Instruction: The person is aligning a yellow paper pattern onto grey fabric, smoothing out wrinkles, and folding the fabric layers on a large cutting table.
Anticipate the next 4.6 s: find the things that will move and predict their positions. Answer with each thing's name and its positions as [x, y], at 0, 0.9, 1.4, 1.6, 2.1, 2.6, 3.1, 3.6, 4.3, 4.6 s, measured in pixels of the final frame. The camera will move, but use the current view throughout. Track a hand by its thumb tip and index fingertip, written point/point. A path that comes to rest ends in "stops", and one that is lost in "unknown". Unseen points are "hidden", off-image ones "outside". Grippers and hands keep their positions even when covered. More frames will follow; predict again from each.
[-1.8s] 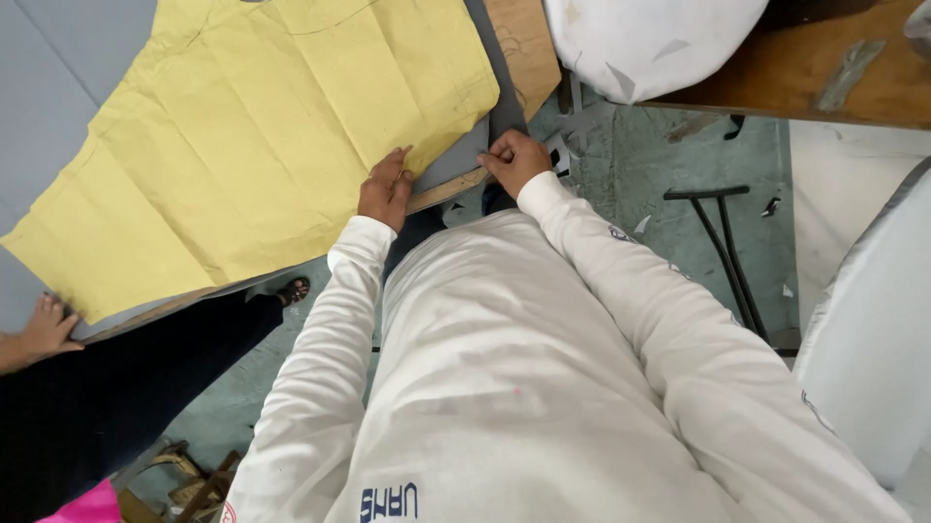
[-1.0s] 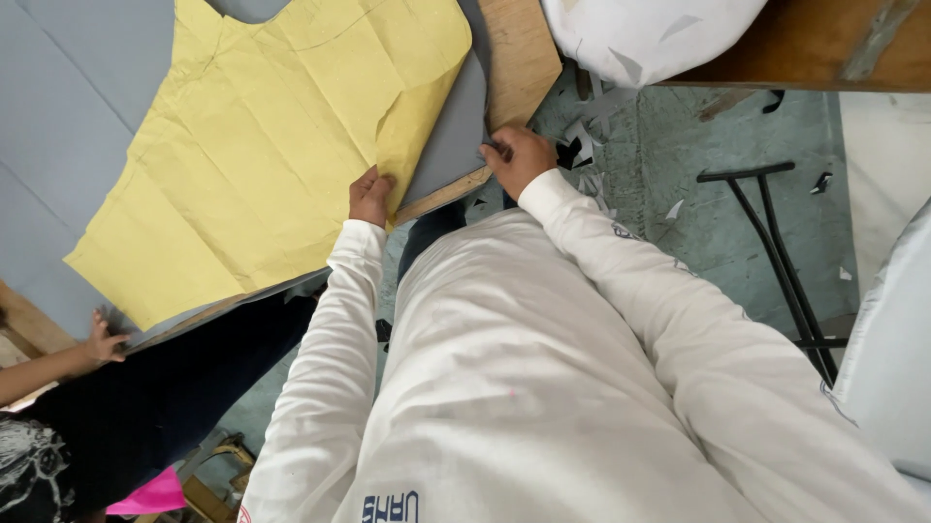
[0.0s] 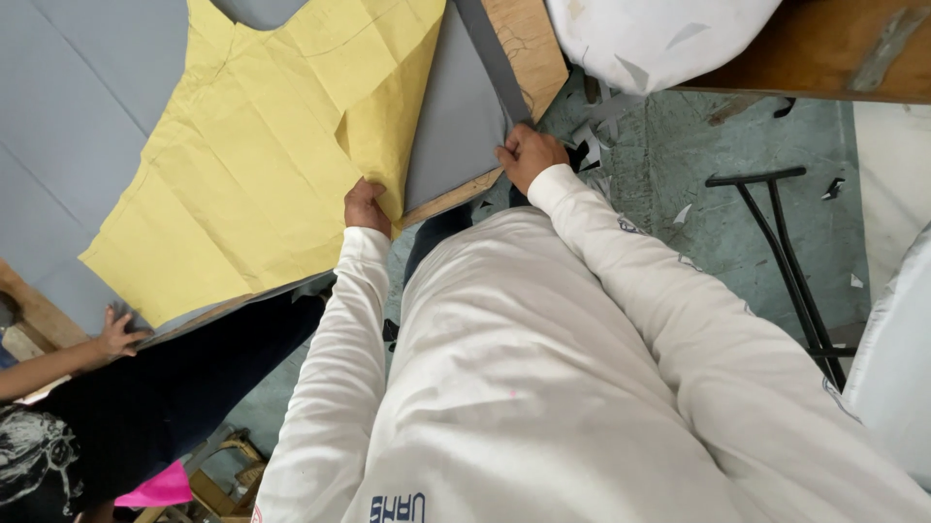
yellow paper pattern: [269, 157] [258, 158] [251, 162] [246, 170] [234, 188] [235, 201] stops
light grey fabric: [95, 94] [91, 97] [71, 64] [69, 69] [97, 71] [144, 67] outside outside [52, 39] outside
left hand: [379, 183]/[381, 166] [364, 189]/[360, 171] [332, 193]/[289, 156] [411, 130]/[361, 76] [284, 164]/[251, 153] [419, 110]/[392, 97] [394, 111]/[376, 103] [457, 121]/[431, 117] [495, 187]/[474, 158] [409, 163]/[379, 153]
right hand: [495, 149]/[507, 148] [476, 156]/[489, 152] [441, 166]/[439, 157] [443, 166]/[442, 157] [431, 172]/[432, 159] [429, 159]/[426, 147] outside outside outside outside

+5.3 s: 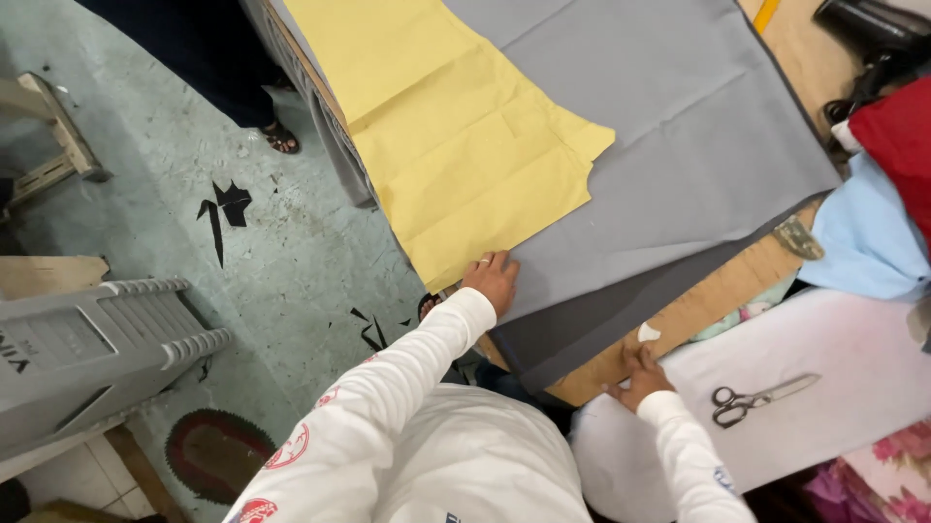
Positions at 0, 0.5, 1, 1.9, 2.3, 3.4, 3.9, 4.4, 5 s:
light grey fabric: [626, 80] [622, 99] [596, 92] [547, 183] stops
dark grey fabric: [604, 317] [604, 317] [604, 317] [633, 258] [609, 259] [615, 251] [600, 255] [594, 266] [589, 266]
greenish stone fabric weight: [797, 237] [797, 237] [797, 237] [792, 223] [807, 273] hidden [812, 274] [819, 296] [830, 330]
left hand: [513, 290]/[517, 264] [504, 289]/[505, 271] [496, 266]/[493, 257] [534, 341]/[533, 327] [530, 351]/[522, 333] [522, 345]/[515, 330] [520, 355]/[511, 338] [547, 351]/[537, 339] [535, 337]/[534, 331]
right hand: [599, 383]/[624, 344] [632, 329]/[644, 313] [674, 311]/[679, 309] [776, 216]/[805, 207] [815, 282]/[830, 275] unknown

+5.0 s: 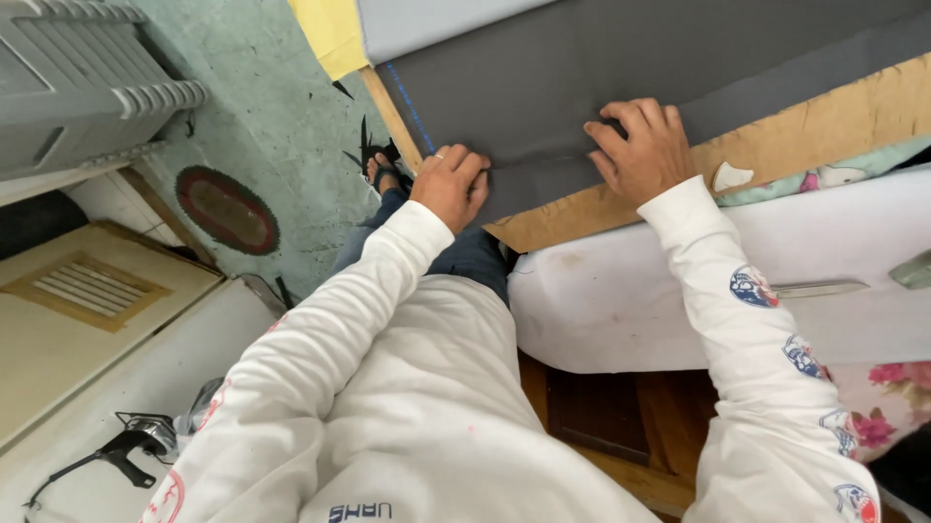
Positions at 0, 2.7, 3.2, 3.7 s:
dark grey fabric: [596, 80] [650, 55] [659, 66] [607, 73]
left hand: [485, 176]/[485, 167] [482, 199]/[464, 212] [490, 203]/[473, 217] [463, 213]/[471, 190]

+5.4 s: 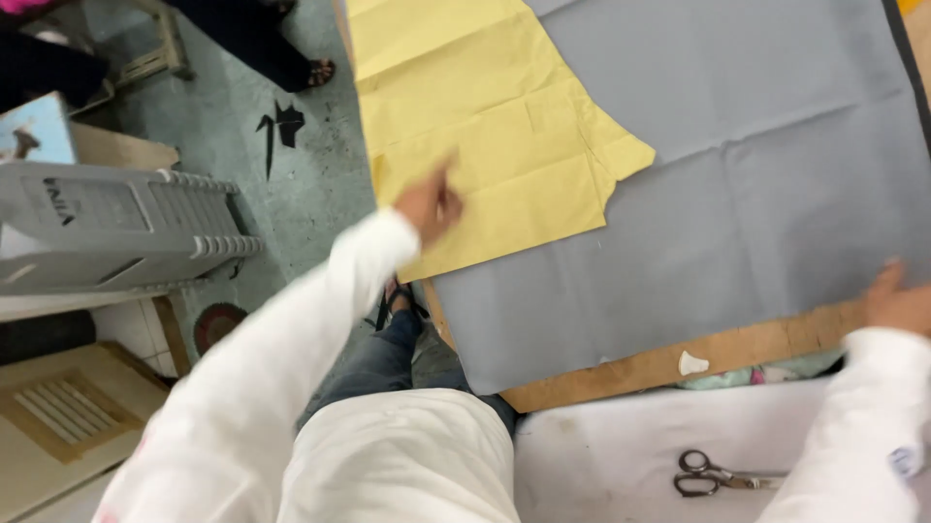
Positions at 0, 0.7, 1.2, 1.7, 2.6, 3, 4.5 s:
yellow paper pattern: [473, 116] [475, 82] [470, 61] [481, 66] [479, 77] [492, 81] [495, 41]
light grey fabric: hidden [655, 57] [601, 56] [601, 56] [582, 255] [685, 67] [660, 58]
left hand: [459, 213]/[451, 189] [408, 37]/[387, 1] outside [419, 20]/outside [418, 239]/[441, 212] [402, 182]/[408, 152] [414, 112]/[448, 90]

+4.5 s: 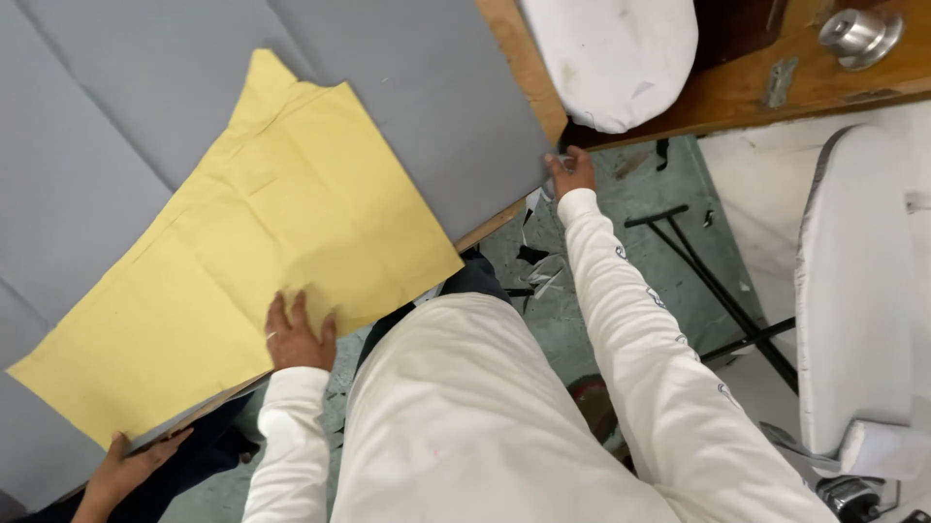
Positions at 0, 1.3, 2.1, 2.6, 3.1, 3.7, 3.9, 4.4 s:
yellow paper pattern: [240, 254] [277, 235] [271, 241] [267, 242] [282, 242] [289, 253] [296, 255] [250, 250]
light grey fabric: [204, 80] [165, 26] [384, 20] [188, 87] [83, 114] [49, 136] [57, 142] [83, 147]
dark grey fabric: hidden [497, 80] outside stops
left hand: [333, 317]/[302, 289] [431, 175]/[427, 180] [385, 245]/[350, 234] [387, 242]/[351, 234] [59, 194]/outside outside outside [299, 264]/[285, 242]
right hand: [547, 151]/[567, 144] [490, 54]/[482, 32] [472, 146]/[464, 133] [566, 128]/[569, 108] [433, 242]/[415, 215] [407, 256]/[412, 217] [425, 252]/[418, 214] [356, 248]/[366, 230]

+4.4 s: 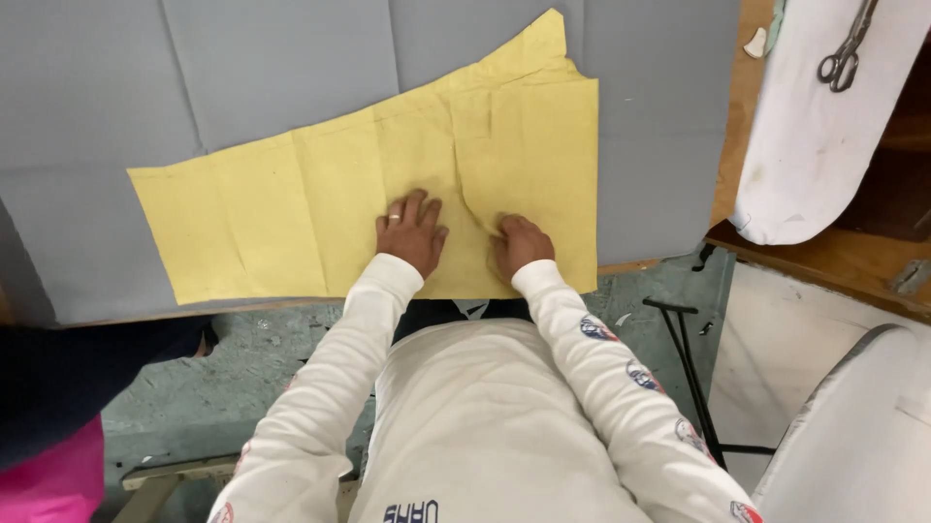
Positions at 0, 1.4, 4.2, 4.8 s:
yellow paper pattern: [400, 196] [446, 194] [310, 208] [412, 181]
light grey fabric: [364, 65] [364, 65] outside [349, 61]
left hand: [445, 234]/[437, 206] [568, 249]/[568, 207] [204, 241]/[152, 225] [351, 238]/[313, 203]
right hand: [491, 243]/[506, 231] [592, 251]/[582, 226] [72, 87]/[22, 49] [543, 231]/[544, 206]

